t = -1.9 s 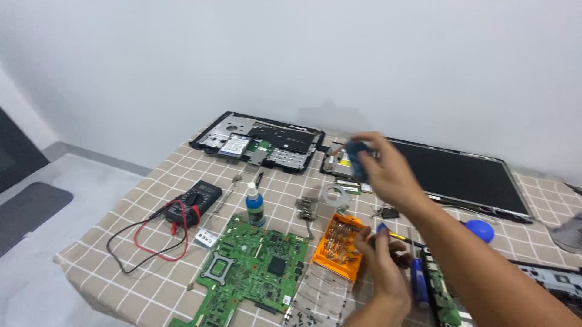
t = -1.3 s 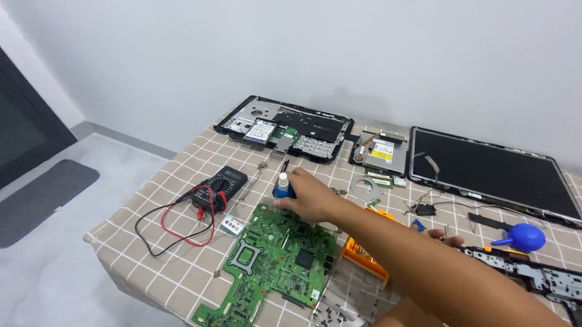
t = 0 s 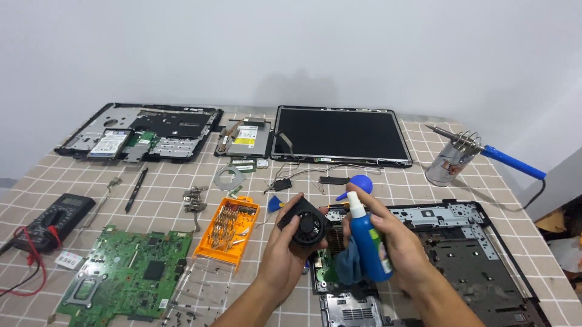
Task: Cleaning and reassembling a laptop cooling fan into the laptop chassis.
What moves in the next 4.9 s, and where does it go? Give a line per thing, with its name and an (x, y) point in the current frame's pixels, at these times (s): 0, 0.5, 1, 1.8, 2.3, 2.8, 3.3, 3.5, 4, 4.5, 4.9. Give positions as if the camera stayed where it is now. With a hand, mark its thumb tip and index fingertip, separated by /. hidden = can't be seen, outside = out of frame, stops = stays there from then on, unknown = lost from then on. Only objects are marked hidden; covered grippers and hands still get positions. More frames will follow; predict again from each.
blue spray bottle: (369, 242) (373, 247) (343, 248) (339, 251) (334, 252) (341, 246) (347, 243) (348, 241) (344, 247) stops
blue cleaning cloth: (348, 263) (353, 275) (336, 273) hidden hidden hidden (333, 269) stops
left hand: (295, 217)/(300, 196) (301, 219)/(304, 197) (309, 221)/(302, 196) (305, 223)/(310, 210) (289, 215)/(314, 203) (290, 216)/(311, 204) (293, 217)/(308, 211) (295, 217)/(310, 210) (290, 215)/(308, 206) stops
right hand: (369, 216)/(351, 185) (374, 218)/(351, 192) (330, 253)/(322, 222) (328, 254)/(322, 225) (322, 257)/(317, 227) (328, 249)/(326, 217) (334, 242)/(331, 213) (335, 243)/(335, 212) (334, 245)/(332, 217) (334, 246)/(333, 214) (332, 245)/(328, 215)

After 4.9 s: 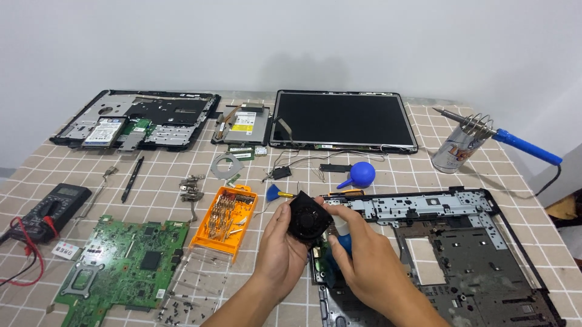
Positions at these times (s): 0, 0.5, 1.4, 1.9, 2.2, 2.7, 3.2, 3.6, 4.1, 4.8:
black laptop cooling fan: (308, 219) (309, 219) (307, 219) (308, 218) (305, 217) (306, 216) (312, 212) (322, 233) (319, 230) (331, 235)
blue spray bottle: (343, 242) (345, 240) (345, 238) (418, 182) (405, 165) (400, 169) stops
blue cleaning cloth: (331, 264) (331, 261) (330, 260) (408, 173) (406, 159) (419, 173) (326, 221) (346, 228) (340, 227) (354, 230)
left hand: (286, 205)/(307, 195) (286, 205)/(307, 196) (285, 205)/(304, 197) (287, 206)/(305, 196) (284, 204)/(302, 193) (285, 205)/(305, 194) (301, 214)/(315, 199) (328, 238)/(336, 208) (336, 250)/(326, 200) (333, 246)/(333, 213)
right hand: (331, 239)/(327, 207) (332, 237)/(331, 207) (333, 238)/(335, 207) (407, 180)/(427, 160) (395, 162)/(411, 145) (410, 184)/(417, 155) (310, 243)/(308, 235) (339, 224)/(348, 222) (336, 230)/(340, 216) (364, 228)/(359, 220)

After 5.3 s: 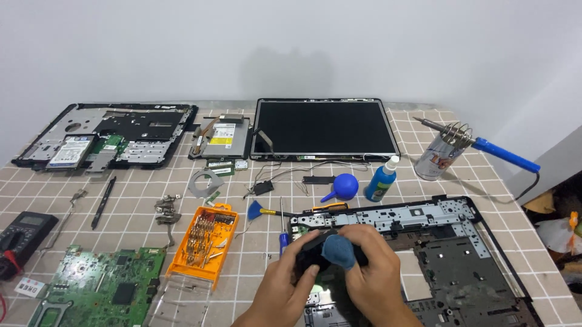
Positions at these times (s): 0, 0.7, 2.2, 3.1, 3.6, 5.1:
black laptop cooling fan: (315, 257) (305, 254) (303, 249) (306, 258) (309, 269) (298, 241)
blue cleaning cloth: (338, 251) (326, 255) (312, 269) (322, 270) (323, 290) (305, 255)
left hand: (316, 269)/(317, 233) (312, 268)/(313, 228) (299, 280)/(307, 227) (315, 283)/(310, 230) (313, 297)/(312, 237) (297, 261)/(295, 216)
right hand: (347, 246)/(339, 238) (321, 262)/(324, 238) (328, 263)/(313, 247) (331, 285)/(313, 257) (328, 306)/(323, 297) (315, 270)/(310, 268)

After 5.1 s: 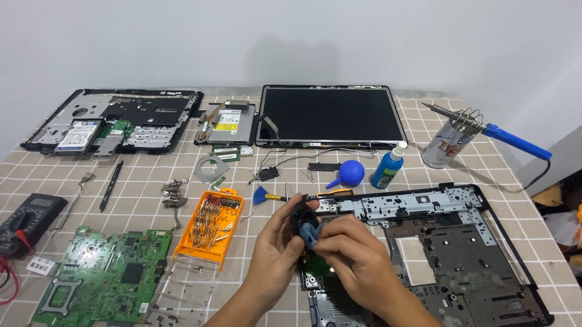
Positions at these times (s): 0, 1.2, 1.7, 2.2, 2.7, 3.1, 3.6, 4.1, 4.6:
black laptop cooling fan: (303, 221) (309, 232) (312, 234) (307, 235) (292, 226) (304, 227) (309, 232) stops
blue cleaning cloth: (310, 234) (327, 246) (324, 248) (318, 248) (358, 212) (320, 226) (329, 232) (324, 236) (332, 235)
left hand: (302, 239)/(300, 197) (304, 256)/(307, 207) (303, 238)/(317, 208) (296, 222)/(322, 212) (272, 207)/(307, 202) (305, 230)/(316, 207) (307, 228)/(317, 220) (309, 234)/(320, 218) (311, 243)/(319, 219)
right hand: (320, 249)/(315, 247) (322, 248)/(332, 244) (327, 251)/(335, 243) (338, 241)/(331, 237) (363, 220)/(375, 220) (322, 242)/(326, 224) (328, 238)/(331, 223) (319, 241)/(329, 231) (335, 235)/(342, 233)

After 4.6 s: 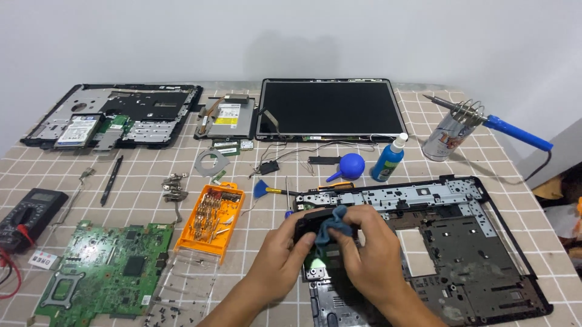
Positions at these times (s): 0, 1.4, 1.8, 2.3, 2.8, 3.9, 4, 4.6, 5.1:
black laptop cooling fan: (311, 225) (320, 216) (318, 217) (322, 220) (332, 238) (252, 210) (244, 210) (248, 289) (237, 297)
blue cleaning cloth: (333, 227) (349, 223) (342, 219) (352, 218) (364, 216) (386, 223) (377, 219) (323, 211) (317, 226)
left hand: (312, 234)/(320, 211) (314, 231)/(310, 230) (312, 227)/(308, 219) (318, 233)/(320, 225) (313, 228)/(316, 235) (227, 199)/(252, 196) (212, 200)/(242, 200) (242, 271)/(243, 283) outside/(224, 305)
right hand: (336, 227)/(343, 225) (344, 220)/(348, 211) (334, 225)/(348, 199) (341, 221)/(354, 209) (376, 204)/(364, 205) (404, 202)/(381, 222) (396, 198)/(376, 217) (330, 243)/(314, 216) (296, 270)/(283, 256)

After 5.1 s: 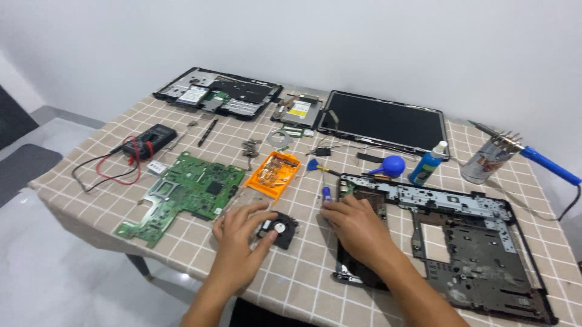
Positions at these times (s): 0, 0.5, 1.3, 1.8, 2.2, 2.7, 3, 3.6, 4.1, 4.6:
black laptop cooling fan: (280, 230) (280, 230) (280, 230) (279, 230) (346, 244) (351, 266) (308, 234) (306, 251) hidden hidden
blue cleaning cloth: (350, 208) (342, 219) (223, 149) stops
left hand: (275, 234)/(277, 217) (223, 244)/(221, 241) (204, 216)/(206, 217) (214, 221)/(209, 221) (216, 234)/(221, 230) (340, 264)/(339, 244) (299, 235)/(291, 230) (318, 258)/(317, 234) (362, 242)/(348, 206) (356, 239)/(358, 224)
right hand: (330, 222)/(321, 211) (332, 216)/(330, 205) (215, 130)/(221, 110) (273, 255)/(274, 220) (367, 251)/(349, 241) (375, 277)/(380, 282) (386, 226)/(380, 231) (514, 270)/(537, 262) (519, 285)/(551, 287) (525, 289)/(551, 288)

